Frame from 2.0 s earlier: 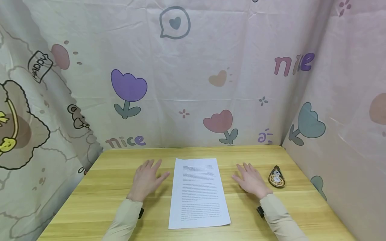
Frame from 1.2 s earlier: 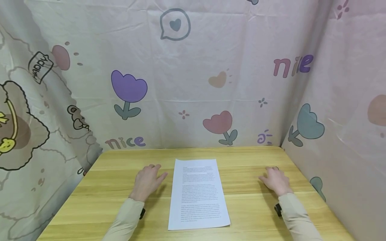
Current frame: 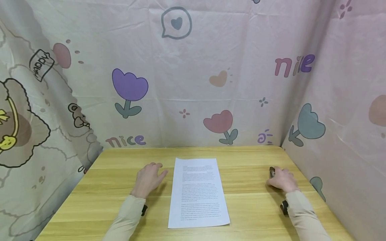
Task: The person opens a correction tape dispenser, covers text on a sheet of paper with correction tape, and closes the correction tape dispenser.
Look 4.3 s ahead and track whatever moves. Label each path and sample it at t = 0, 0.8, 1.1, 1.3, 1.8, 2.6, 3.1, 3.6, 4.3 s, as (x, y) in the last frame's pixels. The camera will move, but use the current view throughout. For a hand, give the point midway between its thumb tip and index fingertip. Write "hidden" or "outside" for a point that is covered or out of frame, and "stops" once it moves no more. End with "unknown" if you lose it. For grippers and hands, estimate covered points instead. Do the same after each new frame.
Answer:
correction tape dispenser: (273, 173) (268, 168) (259, 165) (251, 163) (237, 165) (224, 163) (212, 165) (206, 165) (204, 165)
small dark dispenser cap: (271, 168) (262, 164) (252, 161) (242, 159) (227, 162) (213, 163) (200, 165) (193, 166) (192, 166)
left hand: (160, 171) (158, 172) (158, 172) (160, 170) (165, 170) (171, 170) (181, 172) (186, 169) (189, 168)
right hand: (270, 177) (262, 169) (253, 164) (245, 163) (233, 167) (218, 167) (206, 169) (199, 170) (196, 170)

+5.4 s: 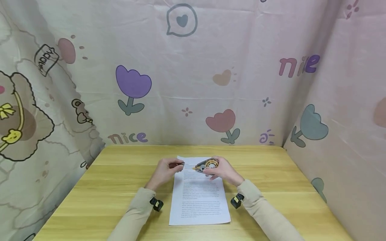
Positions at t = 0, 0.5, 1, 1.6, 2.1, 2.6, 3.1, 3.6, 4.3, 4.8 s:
small dark dispenser cap: (180, 165) (169, 162) (159, 167) (155, 169) hidden hidden hidden (154, 172) stops
left hand: (180, 167) (168, 164) (157, 171) (153, 173) (151, 172) (152, 169) (162, 171) (177, 180) (181, 188) (181, 188)
right hand: (200, 169) (201, 169) (200, 171) (198, 172) (197, 173) (196, 174) (197, 172) (196, 173) (194, 176) (194, 176)

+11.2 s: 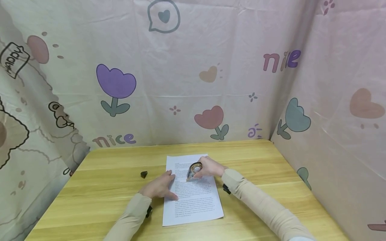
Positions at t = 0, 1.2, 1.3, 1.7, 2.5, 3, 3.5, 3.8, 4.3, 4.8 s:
correction tape dispenser: (195, 170) (197, 170) (197, 170) (197, 170) (200, 170) (201, 169) (202, 170) (203, 169) stops
right hand: (191, 177) (194, 177) (194, 178) (194, 177) (197, 177) (198, 176) (199, 176) (198, 176) (201, 176) (202, 176)

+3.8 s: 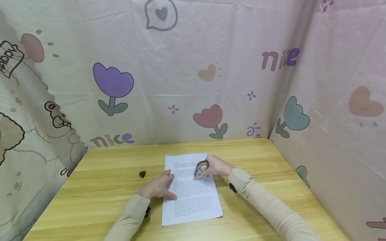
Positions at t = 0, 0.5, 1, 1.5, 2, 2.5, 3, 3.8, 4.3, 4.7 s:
correction tape dispenser: (201, 169) (203, 168) (204, 168) (205, 168) (206, 168) (206, 168) (206, 163) (206, 160) (202, 162) (200, 162)
right hand: (197, 175) (200, 176) (201, 176) (202, 175) (204, 176) (203, 176) (203, 171) (200, 168) (196, 170) (194, 169)

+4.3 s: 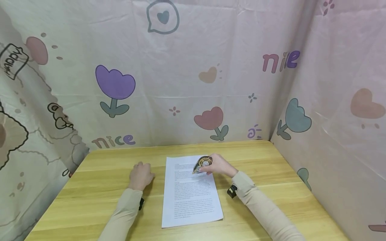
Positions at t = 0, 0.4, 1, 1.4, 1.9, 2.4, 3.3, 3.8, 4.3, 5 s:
small dark dispenser cap: hidden hidden hidden (152, 169) (165, 165) (172, 165) (180, 163) (181, 163) (181, 165) (189, 161)
left hand: (146, 176) (144, 174) (141, 176) (150, 173) (164, 169) (171, 168) (179, 165) (179, 166) (180, 167) (175, 168)
right hand: (197, 171) (195, 171) (194, 170) (194, 169) (195, 167) (192, 165) (190, 165) (189, 165) (188, 167) (193, 161)

